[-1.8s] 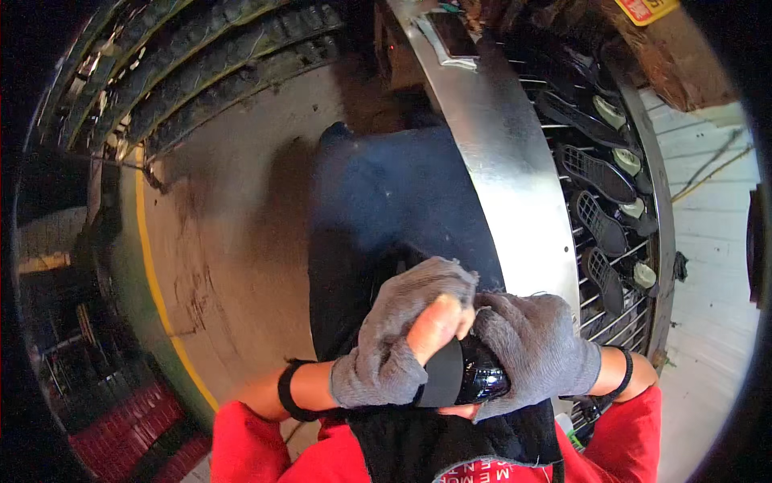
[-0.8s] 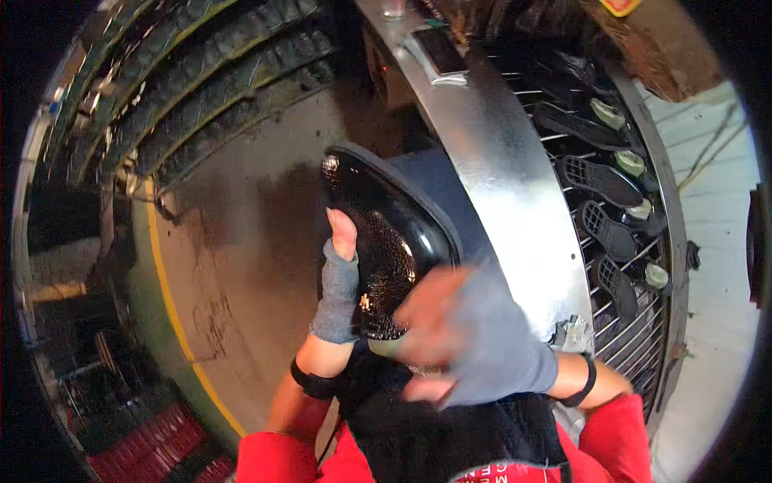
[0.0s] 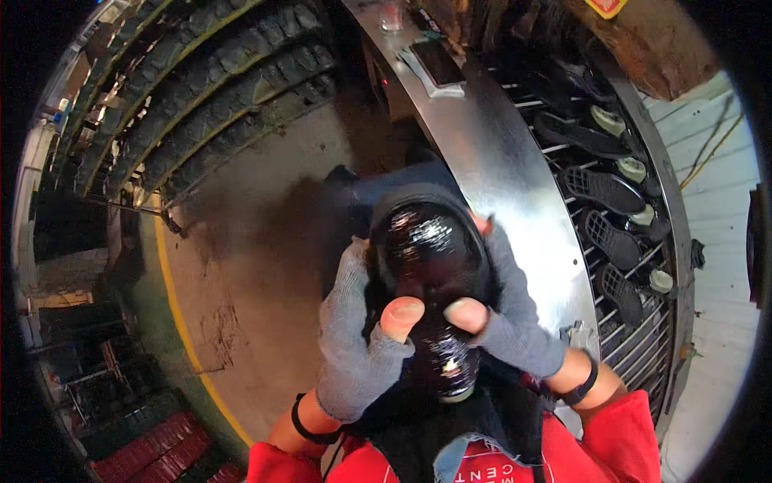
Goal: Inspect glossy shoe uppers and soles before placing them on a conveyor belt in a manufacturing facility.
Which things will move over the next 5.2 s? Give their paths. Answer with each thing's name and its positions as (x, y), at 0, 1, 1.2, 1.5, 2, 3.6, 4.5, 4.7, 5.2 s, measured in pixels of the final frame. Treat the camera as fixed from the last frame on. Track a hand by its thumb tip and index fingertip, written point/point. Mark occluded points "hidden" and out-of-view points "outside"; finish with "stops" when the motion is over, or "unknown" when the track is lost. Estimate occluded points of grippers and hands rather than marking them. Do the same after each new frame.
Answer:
glossy black loafer with sole: (432, 284) (352, 373) (388, 374) (382, 330) (395, 334) (436, 173) (423, 213) (538, 198) (640, 360)
left hand: (391, 299)/(363, 230) (423, 361)/(401, 220) (425, 351)/(413, 239) (441, 343)/(413, 198) (432, 309)/(399, 187) (384, 206)/(397, 186) (346, 163)/(407, 147) (389, 170)/(417, 171) (390, 191)/(405, 194)
right hand: (442, 299)/(451, 204) (439, 337)/(428, 255) (440, 331)/(439, 256) (448, 311)/(439, 246) (447, 308)/(437, 242) (457, 264)/(457, 222) (464, 317)/(463, 229) (549, 247)/(533, 221) (649, 352)/(653, 348)

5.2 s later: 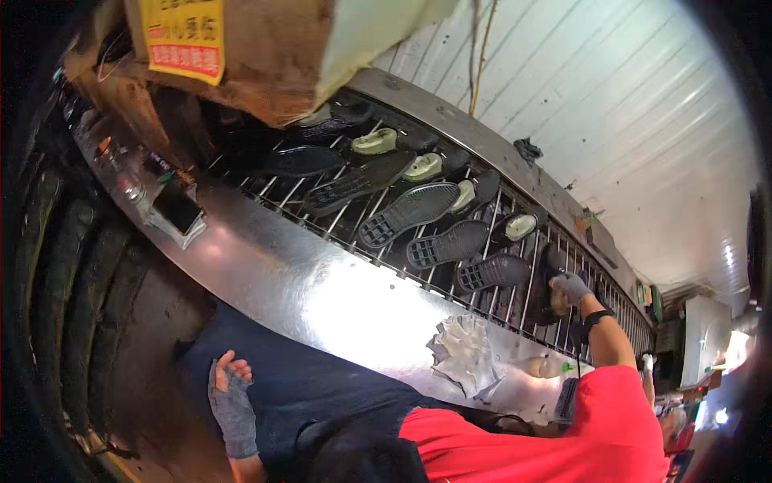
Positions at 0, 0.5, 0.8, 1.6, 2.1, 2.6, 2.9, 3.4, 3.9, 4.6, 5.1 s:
glossy black loafer with sole: (551, 285) (572, 281) (572, 281) hidden hidden hidden hidden hidden hidden hidden hidden
black rubber sole: (493, 273) (457, 275) (280, 330) (263, 396) (262, 433) (209, 412) (208, 441) (189, 400) (217, 418) (204, 456) (243, 418)
glossy black shoe upper on last: (519, 227) (519, 227) (519, 227) (473, 273) (279, 400) (284, 387) (268, 414) (253, 432) (271, 444) (247, 473) (280, 387)
left hand: (215, 366)/(230, 353) (239, 360)/(257, 349) (273, 337)/(291, 329) (245, 382)/(220, 360) (210, 367)/(211, 336) (158, 375)/(169, 334) (154, 408)/(177, 355) (188, 454)/(184, 371) (275, 467)/(190, 399) outside/(158, 465) (239, 396)/(220, 348)
right hand: (553, 273)/(555, 265) (468, 302)/(460, 260) (477, 251)/(497, 222) (496, 277)/(484, 276) (289, 379)/(280, 389) (297, 367)/(281, 378) (281, 396)/(276, 411) (280, 396)/(283, 415) (293, 413)/(307, 421) (308, 415)/(300, 404) (307, 418)/(258, 356)

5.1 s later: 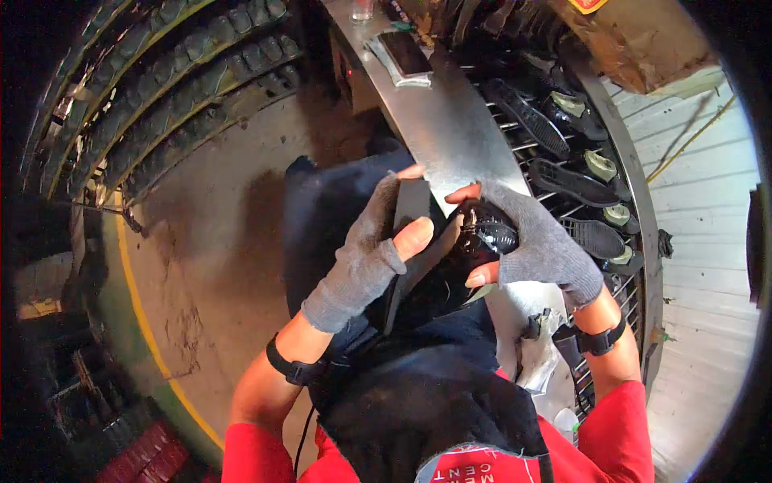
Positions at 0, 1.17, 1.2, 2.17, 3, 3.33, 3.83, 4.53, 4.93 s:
black rubber sole: (408, 248) (407, 346) (408, 347) (403, 224) (350, 183) (308, 173) (344, 283) (345, 195) (417, 197)
glossy black shoe upper on last: (473, 245) (448, 338) (448, 343) (376, 230) (303, 185) hidden (217, 248) (318, 168) (512, 148)
left hand: (430, 223)/(420, 174) (411, 275)/(416, 290) (415, 275)/(418, 291) (315, 183)/(373, 192) (315, 264)/(325, 210) (373, 255)/(308, 117) (316, 116)/(363, 151) (341, 204)/(344, 183) (354, 201)/(383, 191)
right hand: (470, 290)/(458, 206) (438, 395)/(442, 296) (437, 399)/(443, 302) (365, 428)/(354, 377) (361, 288)/(378, 174) (392, 269)/(340, 233) (433, 198)/(372, 225) (396, 207)/(380, 209) (472, 196)/(458, 200)

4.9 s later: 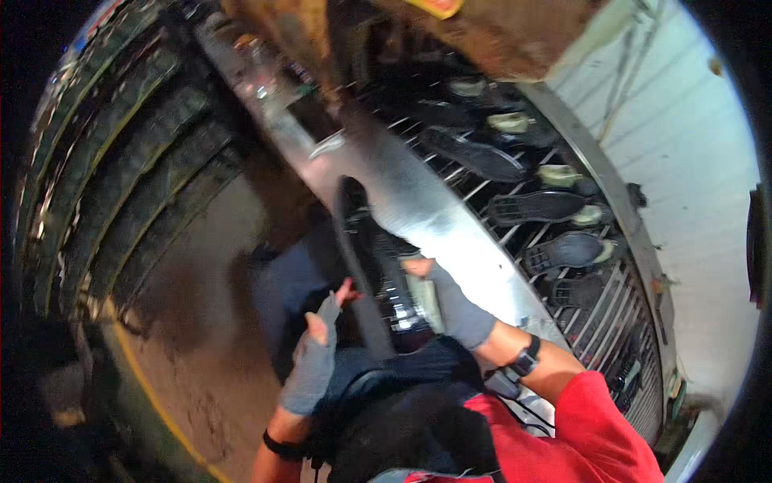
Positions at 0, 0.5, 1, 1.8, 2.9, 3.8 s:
black rubber sole: (359, 278) (608, 328) hidden hidden hidden hidden
glossy black shoe upper on last: (388, 268) (621, 326) (639, 328) hidden hidden hidden
black rubber sole: (577, 291) (577, 291) (555, 295) (356, 304) (336, 373) (291, 323)
glossy black shoe upper on last: (608, 250) (608, 250) (608, 250) (616, 262) (369, 332) (361, 331)
left hand: (302, 303)/(331, 275) (324, 298)/(342, 292) (349, 304)/(364, 301) (344, 310)/(345, 298) (266, 280)/(325, 241) (243, 287)/(294, 241)
right hand: (410, 260)/(400, 267) (621, 321)/(624, 319) (554, 318)/(554, 275) (615, 250)/(601, 254) (398, 331)/(373, 346) (385, 311)/(355, 324)

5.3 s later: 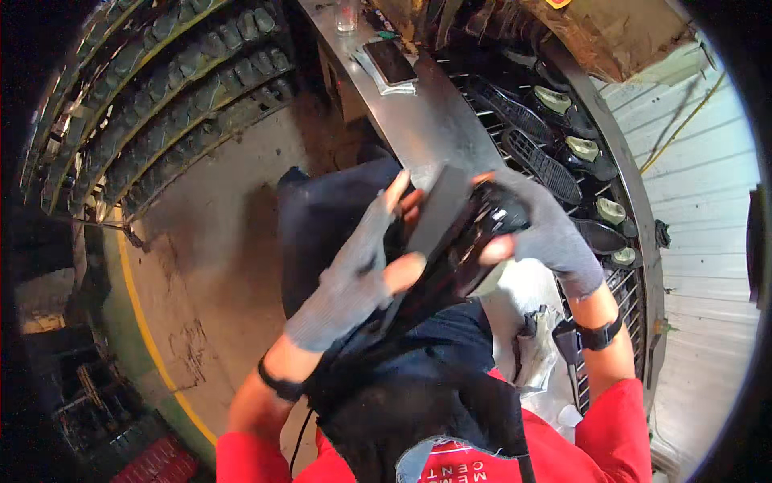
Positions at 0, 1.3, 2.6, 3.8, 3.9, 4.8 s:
black rubber sole: (422, 242) (407, 329) (434, 191) (330, 229) (338, 248) (335, 209)
glossy black shoe upper on last: (470, 248) (445, 331) (395, 170) (334, 198) (343, 218) (348, 197)
left hand: (424, 268)/(406, 184) (401, 246)/(408, 280) (325, 170)/(365, 185) (303, 140)/(336, 104) (313, 123)/(346, 103) (344, 224)/(354, 210)
right hand: (488, 258)/(476, 193) (428, 373)/(435, 327) (372, 430)/(357, 349) (404, 205)/(363, 203) (400, 206)/(362, 210) (386, 221)/(377, 216)

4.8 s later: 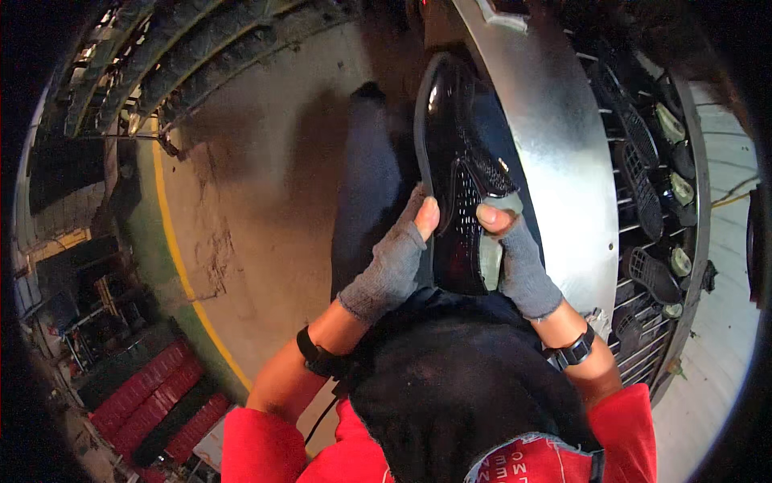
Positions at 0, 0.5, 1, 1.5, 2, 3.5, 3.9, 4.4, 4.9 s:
black rubber sole: (425, 169) (577, 217) (614, 377) hidden hidden hidden hidden hidden hidden
glossy black shoe upper on last: (467, 181) (628, 258) (623, 383) (653, 392) hidden hidden hidden hidden hidden
black rubber sole: (630, 333) (630, 333) (630, 333) (609, 335) (506, 244) (463, 313) (466, 245) (443, 221) (481, 155)
glossy black shoe upper on last: (671, 312) (671, 312) (671, 312) (671, 312) (671, 312) (532, 302) (580, 279) (486, 279) (499, 299)
left hand: (437, 195)/(445, 171) (453, 178)/(479, 176) (443, 175)/(456, 181) (531, 238)/(524, 240) (473, 209)/(496, 213) (513, 201)/(529, 145) (523, 177)/(518, 144) (434, 136)/(502, 115) (462, 175)/(520, 143)
right hand: (489, 205)/(472, 189) (622, 248)/(599, 231) (623, 380)/(631, 377) (596, 359)/(626, 325) (633, 322)/(645, 301) (567, 305)/(526, 261) (606, 280)/(553, 268) (530, 256)/(474, 252) (531, 269)/(476, 259)

